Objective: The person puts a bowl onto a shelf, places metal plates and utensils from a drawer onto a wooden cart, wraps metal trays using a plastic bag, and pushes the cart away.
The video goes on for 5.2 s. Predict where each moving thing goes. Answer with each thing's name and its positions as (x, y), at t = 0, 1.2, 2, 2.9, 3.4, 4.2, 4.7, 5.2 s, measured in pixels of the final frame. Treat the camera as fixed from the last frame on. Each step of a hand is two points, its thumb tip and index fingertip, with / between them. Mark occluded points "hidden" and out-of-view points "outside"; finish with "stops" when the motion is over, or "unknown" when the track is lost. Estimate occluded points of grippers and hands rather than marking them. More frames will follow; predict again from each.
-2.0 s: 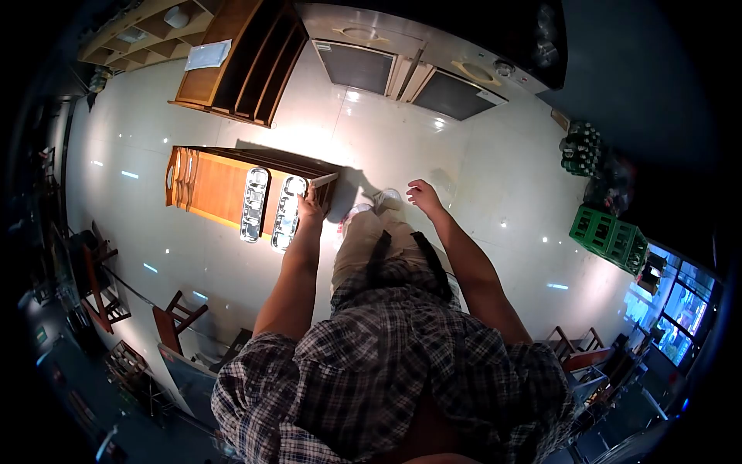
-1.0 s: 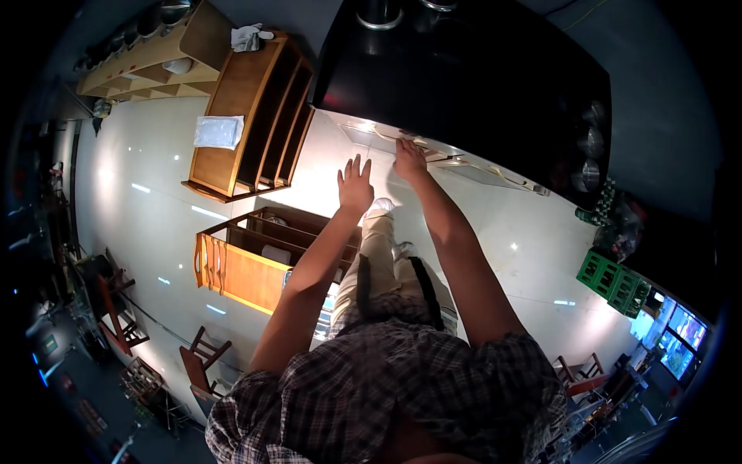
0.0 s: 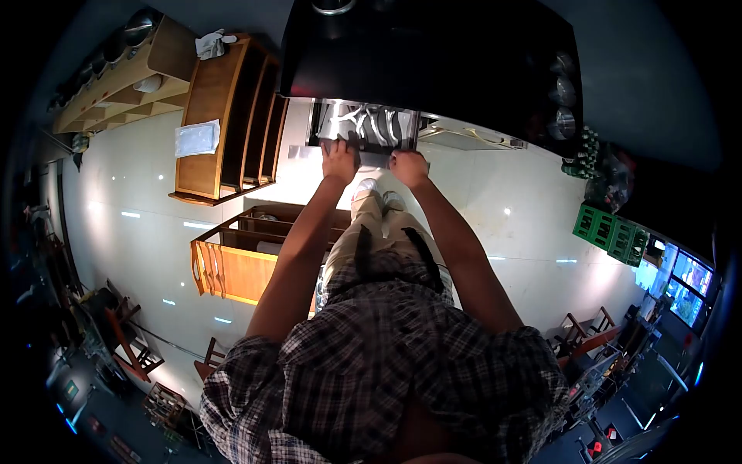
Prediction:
steel drawer with gold handle: (365, 133) (357, 153) (360, 130) (365, 108) (356, 102) stops
white rice paddle: hidden (394, 158) (397, 154) (417, 150) (415, 179) (364, 321) hidden hidden
left hand: (355, 165)/(350, 148) (342, 207)/(344, 193) (347, 155)/(347, 147) (371, 132)/(369, 111) (380, 189)/(378, 170) (359, 320)/(358, 313) (284, 358)/(282, 353) (252, 345)/(244, 337)
right hand: (396, 162)/(395, 155) (380, 183)/(386, 178) (408, 165)/(407, 158) (431, 166)/(430, 159) (425, 190)/(425, 181) (369, 321)/(364, 315) (293, 351)/(289, 342) (259, 325)/(259, 320)

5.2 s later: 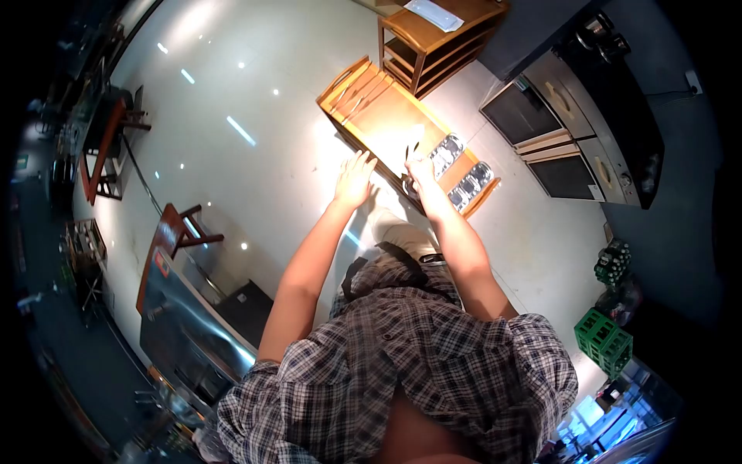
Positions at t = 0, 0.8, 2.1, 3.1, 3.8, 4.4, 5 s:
steel drawer with gold handle: (603, 169) (603, 169) (603, 169) (603, 169) (603, 169) (610, 168) (617, 186)
left hand: (367, 179)/(374, 159) (302, 127)/(314, 115) (346, 149)/(347, 147) (504, 250)/(518, 240) (572, 216)/(582, 207) (577, 206)/(584, 196) (602, 199)/(611, 188)
right hand: (403, 163)/(403, 160) (377, 131)/(383, 133) (385, 219)/(386, 215) (502, 290)/(500, 288) (594, 226)/(599, 220) (605, 181)/(612, 172) (609, 199)/(616, 191)

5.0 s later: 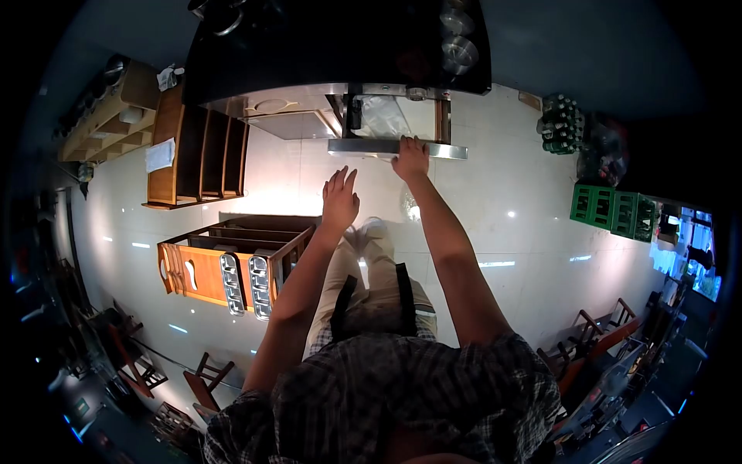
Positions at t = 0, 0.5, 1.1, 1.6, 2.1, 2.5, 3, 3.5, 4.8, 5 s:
steel drawer with gold handle: (397, 130) (394, 149) stops
clear plastic bag: (385, 117) (385, 117) (378, 89) (384, 69) (391, 69) (393, 68) (392, 55) (389, 59) (393, 69) (404, 69)
left hand: (353, 197)/(355, 171) (346, 195)/(350, 175) (343, 169)/(354, 157) (355, 155)/(366, 145) (354, 154)/(370, 144) (350, 157)/(367, 148) stops
right hand: (396, 157)/(402, 136) (393, 189)/(402, 179) (379, 165)/(382, 140) (386, 151)/(386, 144) (383, 153)/(385, 152) (387, 151)/(389, 151) (381, 154)/(405, 139) (402, 147)/(406, 151) (400, 147)/(401, 146) (429, 147)/(436, 149)

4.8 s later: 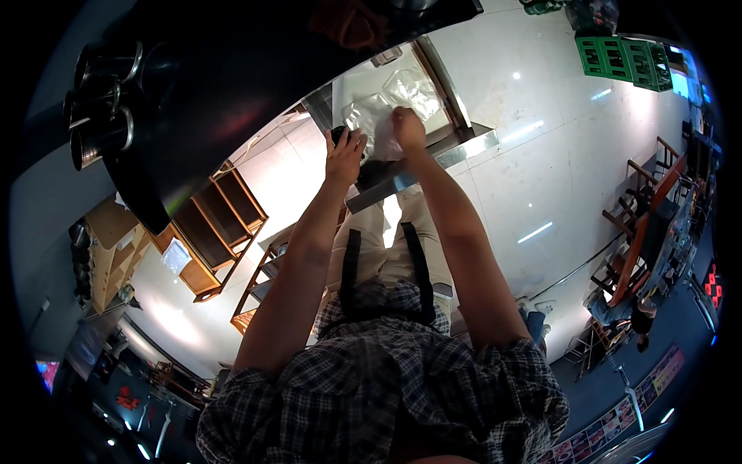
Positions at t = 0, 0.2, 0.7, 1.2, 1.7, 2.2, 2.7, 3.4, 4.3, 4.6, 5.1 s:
steel drawer with gold handle: (394, 114) (394, 114) (394, 114) (394, 114) (394, 114) (393, 118) (380, 91) (355, 74) (326, 74) stops
clear plastic bag: (383, 119) (399, 111) (396, 110) (398, 107) (460, 119) (444, 154) (435, 149) (430, 149) (362, 243) (348, 293) (332, 323)
left hand: (355, 153)/(363, 138) (355, 155)/(362, 139) (354, 155)/(362, 141) (354, 157)/(363, 142) (364, 156)/(366, 138) (403, 199)/(414, 185) (376, 151)/(382, 131) (346, 116)/(345, 92) (368, 257)/(363, 235) (331, 302)/(332, 295) (316, 332)/(314, 326)
right hand: (398, 114)/(397, 112) (428, 100)/(436, 98) (410, 109)/(437, 99) (419, 108)/(422, 107) (495, 138)/(497, 129) (481, 160)/(491, 154) (454, 160)/(464, 146) (443, 166)/(448, 153) (401, 249)/(398, 237) (371, 300)/(367, 292) (335, 315)/(332, 313)

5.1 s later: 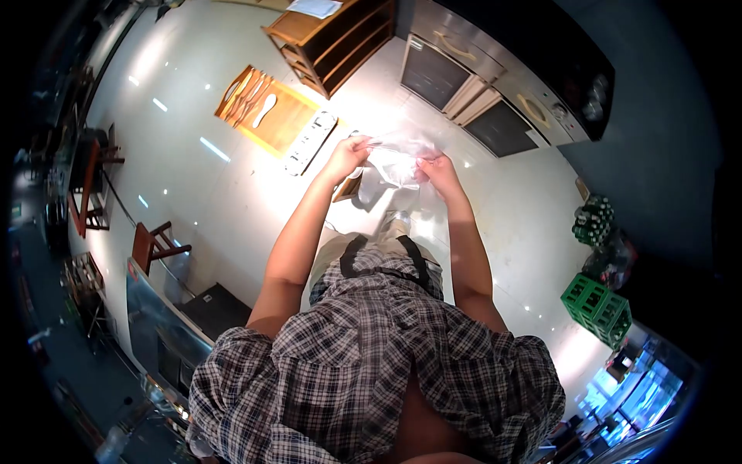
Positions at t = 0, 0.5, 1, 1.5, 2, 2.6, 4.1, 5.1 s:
clear plastic bag: (397, 164) (260, 180) (249, 161) (259, 141) (238, 119) (239, 130) (254, 137) (254, 137)
left hand: (369, 151)/(375, 146) (241, 167)/(249, 160) (249, 149)/(252, 147) (264, 128)/(267, 133) (247, 99)/(256, 104) (251, 114)/(257, 116) (262, 120)/(271, 117) (267, 115)/(273, 110)
right hand: (417, 160)/(414, 157) (289, 176)/(280, 175) (252, 150)/(259, 132) (268, 127)/(269, 118) (242, 128)/(243, 118) (250, 118)/(251, 112) (263, 139)/(268, 134) (267, 137)/(272, 128)

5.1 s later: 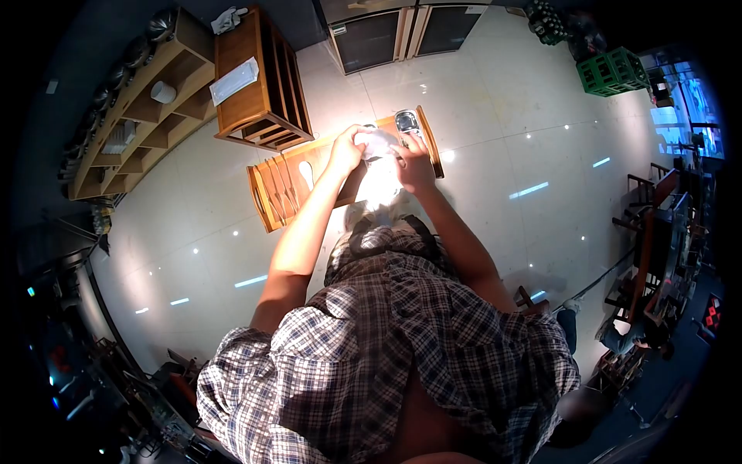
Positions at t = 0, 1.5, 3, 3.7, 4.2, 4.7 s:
clear plastic bag: (379, 168) (384, 175) (384, 150) stops
metal compartment tray: (412, 140) (412, 140) (412, 140) (409, 149) (401, 152) (401, 149)
left hand: (367, 144)/(370, 133) (378, 169)/(382, 164) (389, 173)/(366, 153) (391, 176)/(380, 159) (390, 176)/(379, 160) (380, 175)/(371, 160)
right hand: (395, 153)/(394, 141) (392, 171)/(386, 163) (391, 155)/(396, 153) (403, 165)/(409, 164) (393, 173)/(398, 170) (393, 166)/(402, 164)

